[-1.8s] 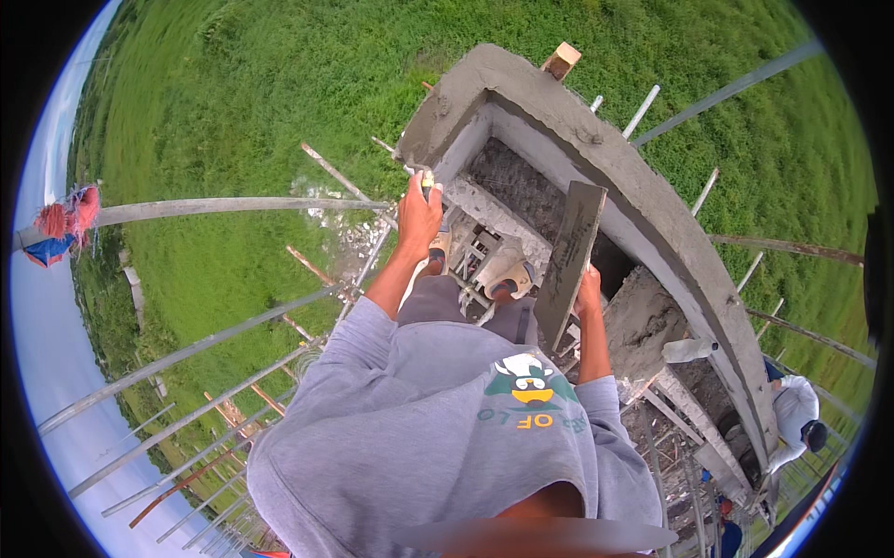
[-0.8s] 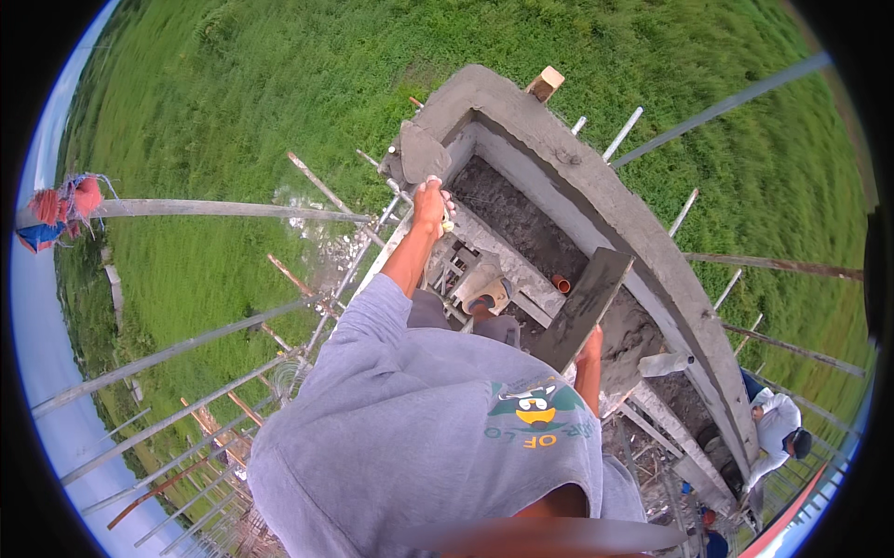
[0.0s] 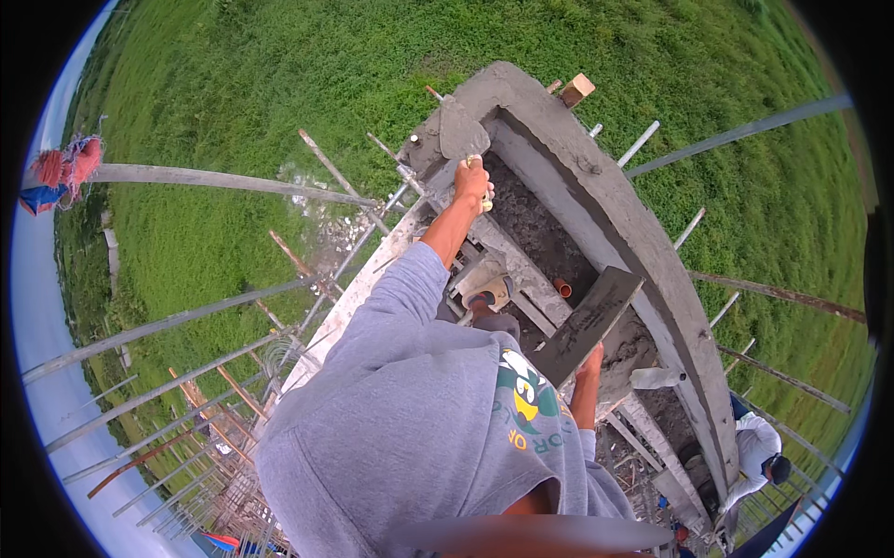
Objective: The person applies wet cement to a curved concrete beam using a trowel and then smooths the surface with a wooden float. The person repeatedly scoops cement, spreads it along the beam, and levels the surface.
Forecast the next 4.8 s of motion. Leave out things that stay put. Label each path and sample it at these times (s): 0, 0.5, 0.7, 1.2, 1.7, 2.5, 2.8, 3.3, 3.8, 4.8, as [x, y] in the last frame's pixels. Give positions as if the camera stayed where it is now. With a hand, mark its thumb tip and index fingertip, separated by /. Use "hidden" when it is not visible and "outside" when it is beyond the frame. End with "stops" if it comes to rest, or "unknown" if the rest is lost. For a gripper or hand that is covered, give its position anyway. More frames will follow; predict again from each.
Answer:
pointed metal trowel with yellow handle: [464, 142] [473, 142] [459, 164] [506, 117] [529, 126] [539, 162] [533, 151] [504, 183] [604, 336] [608, 326]
pinkish rectangular wooden float: [588, 326] [588, 324] [591, 321] [591, 329] [580, 334] [564, 347] [562, 348] [553, 363] [548, 387] [472, 172]
left hand: [476, 156]/[480, 163] [475, 155]/[488, 158] [470, 175]/[482, 177] [519, 132]/[526, 140] [524, 138]/[526, 153] [529, 175]/[512, 178] [519, 163]/[501, 167] [481, 204]/[473, 207] [591, 341]/[600, 329] [465, 186]/[456, 172]
right hand: [591, 329]/[584, 323] [591, 325]/[582, 318] [591, 331]/[584, 324] [589, 340]/[582, 334] [581, 338]/[574, 333] [574, 348]/[562, 344] [570, 350]/[561, 346] [567, 367]/[552, 364] [554, 395]/[545, 394] [517, 197]/[498, 203]

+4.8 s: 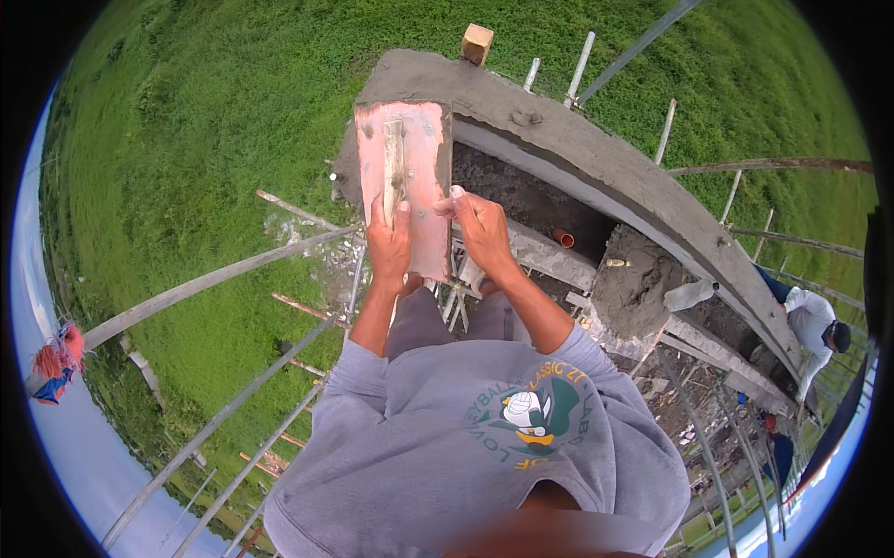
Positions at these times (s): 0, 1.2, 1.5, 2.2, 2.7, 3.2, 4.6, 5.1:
pinkish rectangular wooden float: [404, 186] [388, 188] [394, 175] [415, 146] [389, 143] [406, 116] [310, 199] [332, 149]
left hand: [402, 204]/[391, 190] [387, 185]/[379, 179] [399, 175]/[388, 168] [422, 153]/[412, 148] [395, 142]/[385, 136] [415, 128]/[406, 118] [308, 219]/[300, 205] [329, 159]/[326, 142]
right hand: [457, 192]/[444, 204] [447, 4]/[461, 5] [472, 5]/[487, 19] [469, 15]/[484, 32] [468, 17]/[480, 33] [471, 16]/[484, 32] stops

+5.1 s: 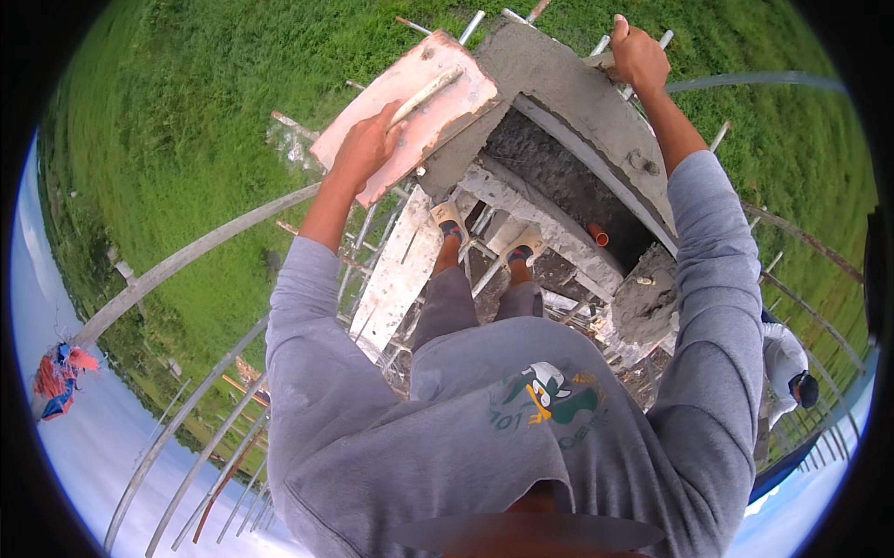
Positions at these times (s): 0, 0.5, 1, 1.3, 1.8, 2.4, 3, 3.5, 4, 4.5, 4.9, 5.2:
pinkish rectangular wooden float: [407, 116] [447, 84] [474, 61] [436, 94] [370, 250] [440, 250] [497, 135] [510, 119] [525, 131] [556, 153] [517, 102] [523, 104]
left hand: [401, 127]/[399, 104] [444, 89]/[445, 68] [476, 60]/[474, 42] [435, 101]/[433, 80] [365, 269]/[356, 249] [434, 265]/[427, 244] [507, 126]/[494, 106] [507, 129]/[496, 116] [531, 142]/[521, 128] [550, 152]/[547, 131] [510, 106]/[514, 85] [514, 107]/[522, 89]
right hand: [618, 17]/[620, 35] [613, 20]/[617, 39] [617, 19]/[620, 43] [622, 23]/[627, 44] [614, 16]/[617, 34] [612, 15]/[613, 33] [608, 16]/[608, 37] [615, 8]/[616, 12] [542, 291]/[540, 289] [551, 312]/[552, 313] [552, 314]/[549, 317] [549, 320]/[542, 324]

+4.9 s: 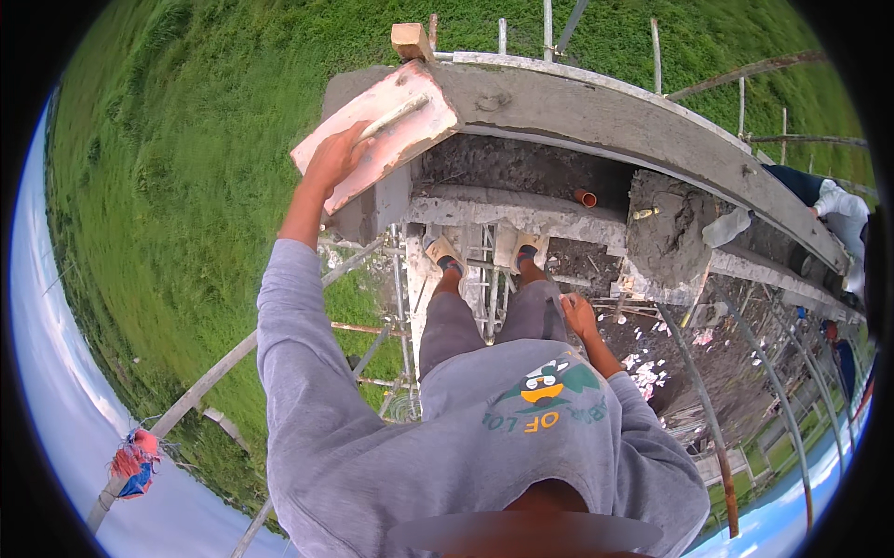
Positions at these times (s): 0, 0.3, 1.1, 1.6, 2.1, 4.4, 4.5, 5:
pinkish rectangular wooden float: [377, 133] [382, 131] [375, 122] [381, 102] [423, 148] [547, 147] [551, 165] [544, 184]
left hand: [370, 140]/[368, 122] [374, 139]/[375, 121] [377, 124]/[378, 95] [382, 106]/[389, 81] [420, 156]/[432, 130] [554, 159]/[532, 129] [555, 168]/[537, 135] [562, 201]/[554, 171]
right hand: [561, 296]/[564, 301] [565, 304]/[564, 311] [562, 305]/[561, 310] [569, 324]/[567, 330] [560, 319]/[559, 323] [577, 302]/[571, 308] [577, 301]/[572, 308] [580, 271]/[573, 270]

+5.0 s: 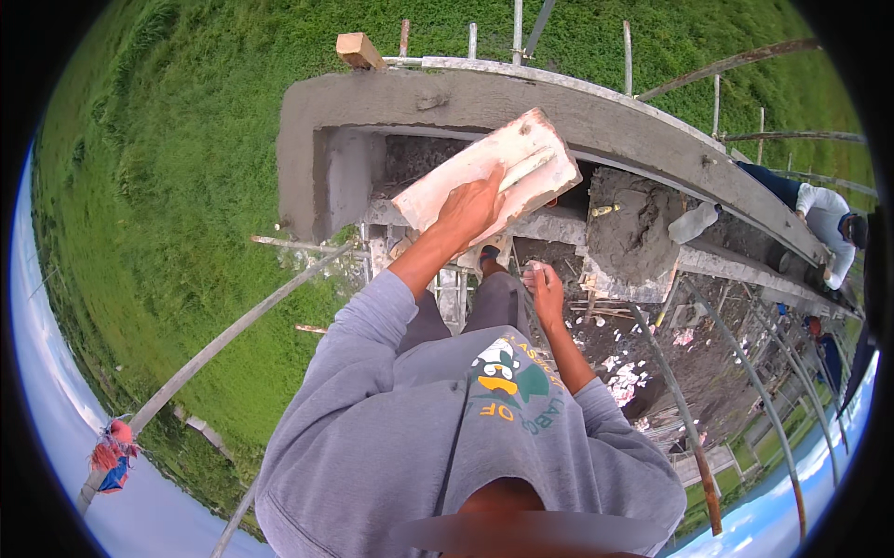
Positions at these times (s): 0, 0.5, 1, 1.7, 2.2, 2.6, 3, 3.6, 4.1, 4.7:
pinkish rectangular wooden float: [489, 181] [553, 149] [491, 69] [516, 86] [432, 195] [418, 137] [429, 124] [407, 176] [483, 215] [546, 136]
left hand: [507, 198]/[500, 168] [535, 273]/[542, 239] [414, 325]/[413, 322] [411, 310]/[409, 307] [434, 289]/[429, 266] [360, 294]/[359, 282] [375, 298]/[375, 290] [394, 316]/[395, 313] stops
right hand: [534, 268]/[528, 268] [564, 169]/[567, 165] [493, 63]/[502, 48] [524, 84]/[533, 70] [458, 214]/[457, 218] [439, 130]/[426, 141] [445, 123]/[431, 132] [432, 177]/[429, 186] [505, 211]/[502, 219] [553, 139]/[558, 125]

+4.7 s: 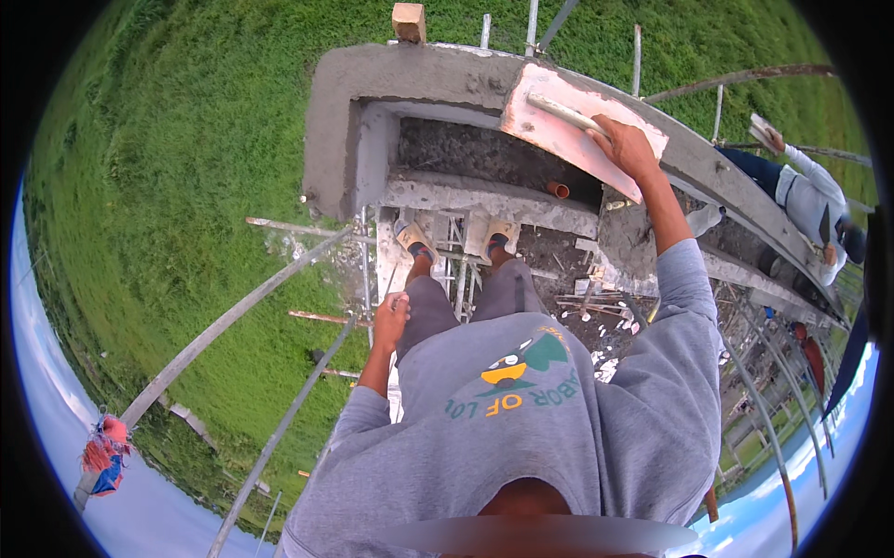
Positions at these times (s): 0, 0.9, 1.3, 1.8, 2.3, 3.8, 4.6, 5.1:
pinkish rectangular wooden float: [581, 130] [449, 88] [390, 91] [393, 45] [363, 106] [400, 121] [421, 129] [442, 131]
left hand: [405, 297]/[406, 296] [441, 237]/[430, 204] [392, 128]/[379, 82] [387, 78]/[404, 46] [372, 125]/[369, 96] [398, 121]/[388, 110] [421, 137]/[424, 111] [447, 141]/[441, 121]
right hand: [589, 134]/[593, 121] [480, 99]/[478, 104] [422, 173]/[421, 160] [536, 292]/[540, 294] [530, 288]/[531, 288] [538, 272]/[532, 273] [550, 279]/[546, 279] [547, 289]/[544, 288]

